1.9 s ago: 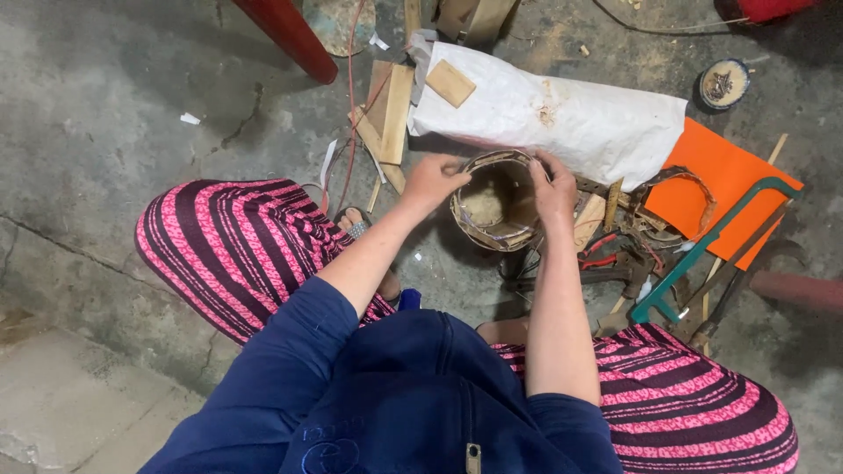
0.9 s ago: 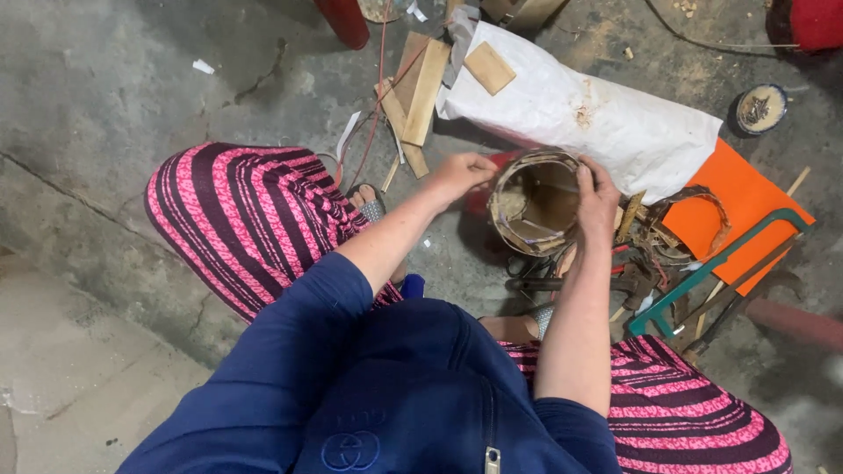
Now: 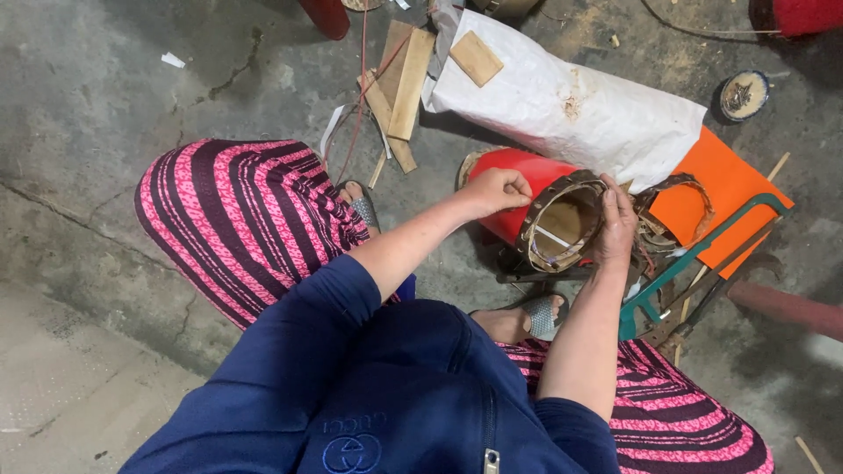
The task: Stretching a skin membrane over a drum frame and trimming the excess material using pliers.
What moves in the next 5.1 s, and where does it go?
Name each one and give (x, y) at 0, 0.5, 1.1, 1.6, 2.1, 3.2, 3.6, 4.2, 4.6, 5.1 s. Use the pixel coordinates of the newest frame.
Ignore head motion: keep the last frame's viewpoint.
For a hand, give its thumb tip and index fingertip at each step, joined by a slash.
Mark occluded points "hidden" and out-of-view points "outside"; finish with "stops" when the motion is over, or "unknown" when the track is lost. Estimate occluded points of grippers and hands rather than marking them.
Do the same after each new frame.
red-wrapped wooden drum frame: (533, 207) (531, 203) (524, 200) (525, 199) (538, 227) (742, 122) (628, 150) (612, 165) (590, 180) (576, 172)
left hand: (529, 201)/(531, 194) (539, 180)/(531, 156) (525, 162)/(518, 154) (477, 132)/(476, 138) (505, 189)/(509, 212) (618, 115)/(645, 74) (564, 136)/(579, 141) (578, 158)/(553, 140) (553, 137)/(554, 157) (540, 125)/(533, 157)
right hand: (610, 186)/(608, 172) (584, 178)/(584, 163) (577, 169)/(571, 162) (614, 179)/(597, 170) (623, 230)/(595, 224) outside (739, 227)/(711, 184) (729, 222)/(695, 182) (679, 209)/(676, 170) (641, 185)/(649, 160)

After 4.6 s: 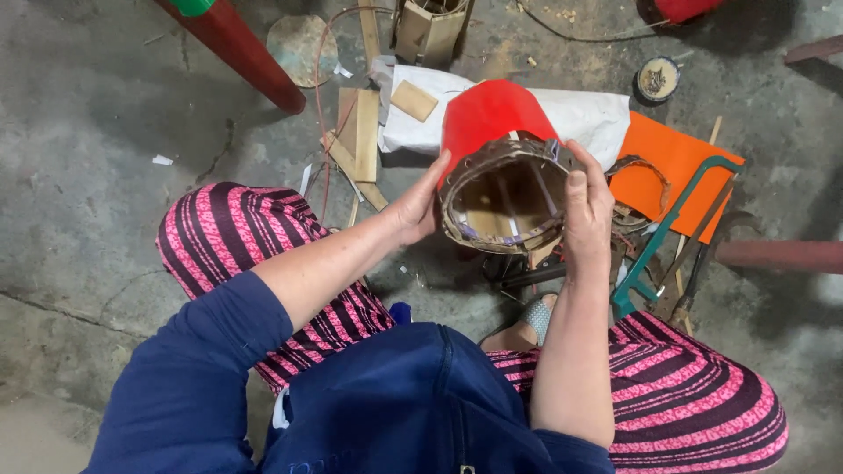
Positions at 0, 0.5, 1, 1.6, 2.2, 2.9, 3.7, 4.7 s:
red-wrapped wooden drum frame: (503, 169) (498, 168) (485, 154) (471, 155) (469, 157) stops
left hand: (451, 137)/(477, 160) (448, 134)/(466, 166) (443, 113)/(448, 150) (479, 125)/(463, 83) (477, 135)/(483, 122) (479, 135)/(481, 121) (475, 131)/(482, 124) (475, 128)/(482, 106)
right hand: (577, 172)/(573, 144) (551, 163)/(558, 144) (540, 140)/(542, 129) (508, 146)/(518, 134) (508, 150)/(520, 131) (506, 152)/(514, 138) stops

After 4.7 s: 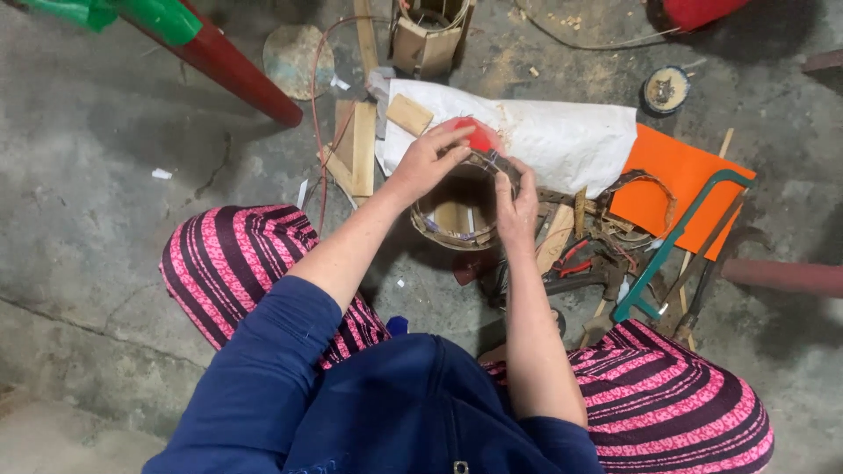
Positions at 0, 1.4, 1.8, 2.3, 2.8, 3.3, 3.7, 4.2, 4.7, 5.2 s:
red-wrapped wooden drum frame: (462, 184) (455, 204) (460, 207) (490, 199) (475, 204) (479, 207) (479, 210) (465, 198) (454, 208) (454, 208)
round tan skin membrane: hidden hidden hidden hidden (543, 104) (552, 136) (547, 132) (529, 124) (512, 142) (509, 155)
left hand: (468, 151)/(476, 129) (428, 162)/(418, 165) (445, 191)/(431, 189) (460, 220)/(440, 173) (428, 169)/(441, 155) (441, 166)/(440, 150) (424, 167)/(449, 186) (429, 200)/(435, 164) (439, 209)/(410, 162) (433, 211)/(417, 168)
right hand: (502, 173)/(508, 159) (501, 192)/(488, 188) (501, 198)/(488, 190) (536, 197)/(519, 188) (546, 202)/(545, 195) (543, 206)/(543, 182) (524, 209)/(530, 181) (527, 205)/(511, 180) (504, 206)/(498, 192) (503, 204)/(494, 200)

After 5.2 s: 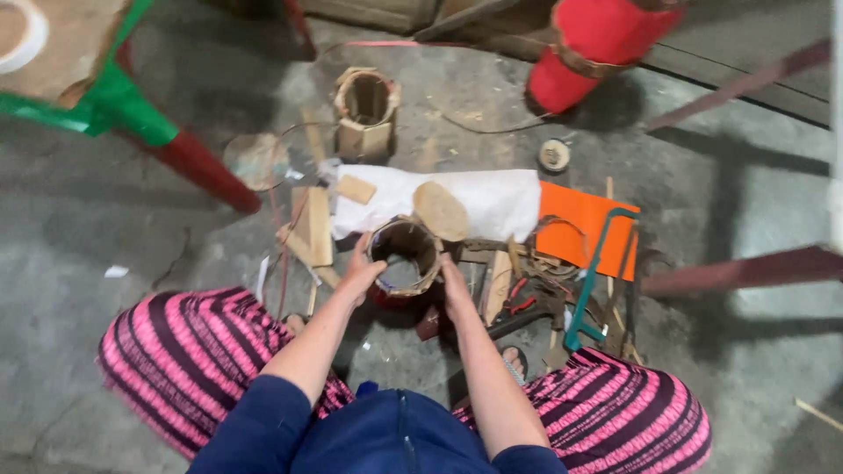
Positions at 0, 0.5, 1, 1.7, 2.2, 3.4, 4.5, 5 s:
round tan skin membrane: (441, 211) (444, 216) (463, 208) (467, 235) (480, 244) (426, 262) (422, 249) (421, 250)
left hand: (385, 266)/(366, 233) (377, 275)/(363, 231) (385, 273)/(373, 228) (373, 271)/(370, 231) (383, 269)/(376, 233) (356, 238)/(374, 233) (373, 248)/(378, 243) (368, 260)/(374, 252)
right hand: (443, 249)/(436, 250) (466, 240)/(468, 245) (479, 230)/(488, 219) (484, 264)/(509, 243) (496, 271)/(497, 257) (460, 271)/(463, 264) (450, 270)/(462, 255) (450, 270)/(462, 253)

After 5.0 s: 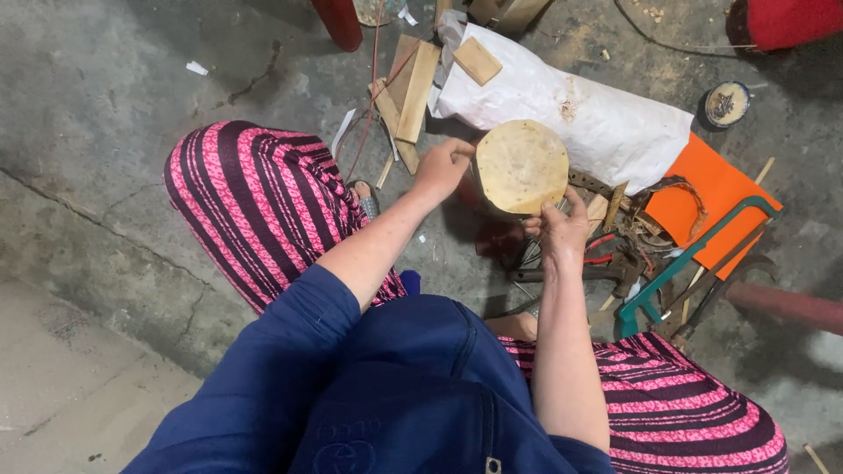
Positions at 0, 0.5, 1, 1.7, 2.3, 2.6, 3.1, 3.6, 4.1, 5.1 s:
red-wrapped wooden drum frame: (495, 184) (496, 185) (498, 184) (502, 176) (508, 175) (507, 187) (516, 198) (514, 215) (520, 211) (522, 207)
round tan skin membrane: (522, 167) (522, 169) (523, 168) (530, 164) (522, 170) (513, 181) (517, 199) (509, 219) stops
left hand: (466, 158)/(474, 150) (466, 168)/(472, 155) (467, 167)/(476, 152) (478, 177)/(481, 147) (508, 188)/(479, 152) (498, 169)/(495, 134) (508, 176)/(522, 149) (519, 196)/(534, 174) (521, 194)/(527, 184) (523, 193)/(529, 181)
right hand: (547, 201)/(566, 187) (549, 203)/(565, 189) (547, 204)/(566, 189) (556, 191)/(585, 184) (560, 154)/(567, 151) (539, 204)/(541, 207) (549, 179)/(553, 171) (538, 205)/(551, 185) (534, 206)/(546, 199) (539, 196)/(542, 191)

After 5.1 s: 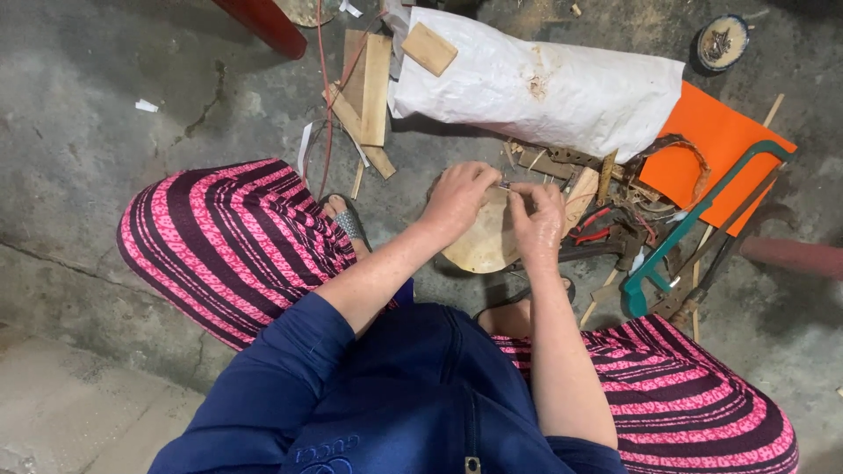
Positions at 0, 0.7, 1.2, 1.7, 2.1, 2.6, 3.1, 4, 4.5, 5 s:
left hand: (491, 197)/(496, 183) (500, 193)/(495, 180) (499, 197)/(500, 175) (504, 180)/(501, 170) (501, 172)/(496, 167) (498, 199)/(494, 177) (501, 202)/(491, 191) (496, 194)/(494, 178) (492, 187)/(488, 183) (493, 182)/(488, 178)
right hand: (511, 195)/(513, 189) (514, 197)/(514, 192) (514, 192)/(516, 187) (516, 181)/(520, 176) (515, 178)/(516, 169) (512, 189)/(510, 184) (510, 198)/(510, 194) (508, 189)/(505, 185) (503, 189)/(499, 182) (502, 182)/(501, 179)

